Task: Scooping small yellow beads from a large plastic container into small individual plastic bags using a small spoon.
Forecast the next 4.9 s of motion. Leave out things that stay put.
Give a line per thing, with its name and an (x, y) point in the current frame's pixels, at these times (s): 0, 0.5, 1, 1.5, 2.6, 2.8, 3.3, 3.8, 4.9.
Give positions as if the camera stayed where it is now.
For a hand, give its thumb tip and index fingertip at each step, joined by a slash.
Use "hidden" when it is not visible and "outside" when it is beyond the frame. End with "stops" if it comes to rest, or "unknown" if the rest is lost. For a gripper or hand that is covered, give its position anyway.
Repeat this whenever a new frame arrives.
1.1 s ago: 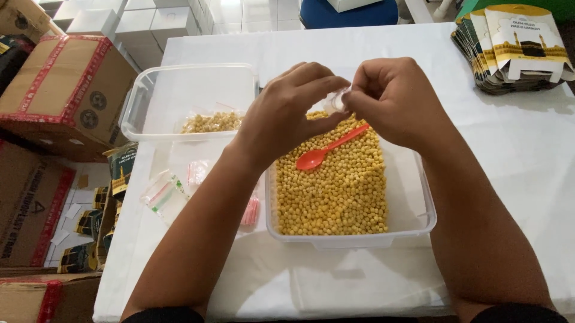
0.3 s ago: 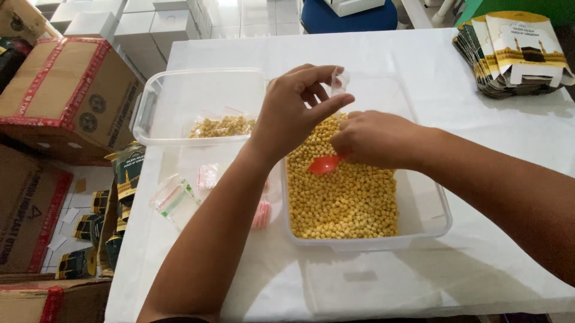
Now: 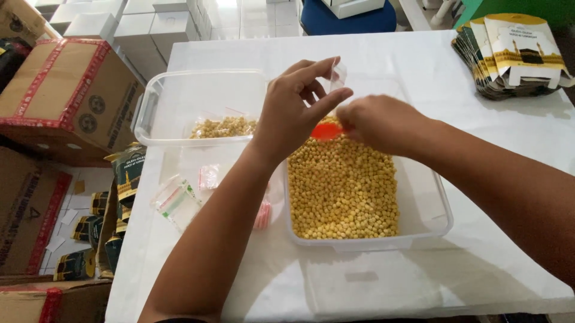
orange plastic spoon: (339, 129) (340, 133) (350, 133) (394, 109) (399, 90) (394, 91) (382, 82) (348, 162) (413, 83)
small clear plastic bag: (338, 79) (338, 82) (340, 83) (342, 98) (343, 120) (344, 119) (345, 110) (332, 91) (342, 110)
left hand: (348, 92)/(338, 61) (349, 94)/(343, 65) (354, 95)/(343, 68) (357, 111)/(350, 87) (364, 132)/(353, 109) (364, 130)/(354, 109) (362, 122)/(356, 105) (343, 83)/(341, 76) (363, 124)/(350, 97)
right hand: (348, 134)/(353, 136) (349, 127)/(349, 133) (356, 129)/(354, 129) (403, 107)/(402, 111) (413, 82)/(415, 95) (411, 80)/(417, 96) (419, 69)/(418, 82) (352, 150)/(355, 158) (426, 78)/(426, 85)

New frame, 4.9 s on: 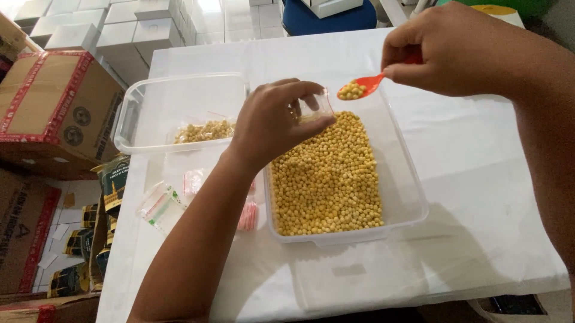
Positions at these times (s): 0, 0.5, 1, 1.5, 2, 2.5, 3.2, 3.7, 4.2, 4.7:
orange plastic spoon: (379, 78) (369, 78) (354, 82) (345, 121) (323, 159) (375, 93) (363, 76) (360, 77) (331, 162) (327, 164)
small clear plastic bag: (315, 109) (315, 108) (315, 108) (306, 89) (300, 82) (305, 102) (309, 106) (308, 106) (305, 94) (307, 122)
left hand: (336, 121)/(322, 95) (336, 119)/(321, 95) (335, 117)/(323, 97) (319, 89)/(311, 76) (313, 81)/(309, 74) (328, 109)/(317, 90) (330, 116)/(317, 92) (328, 112)/(316, 95) (322, 95)/(311, 91) (333, 120)/(303, 113)
right hand: (394, 73)/(395, 79) (378, 72)/(391, 82) (369, 73)/(382, 84) (359, 107)/(370, 123) (333, 153)/(341, 159) (383, 90)/(390, 96) (374, 72)/(387, 79) (370, 74)/(383, 82) (336, 159)/(337, 161) (324, 106)/(324, 109)

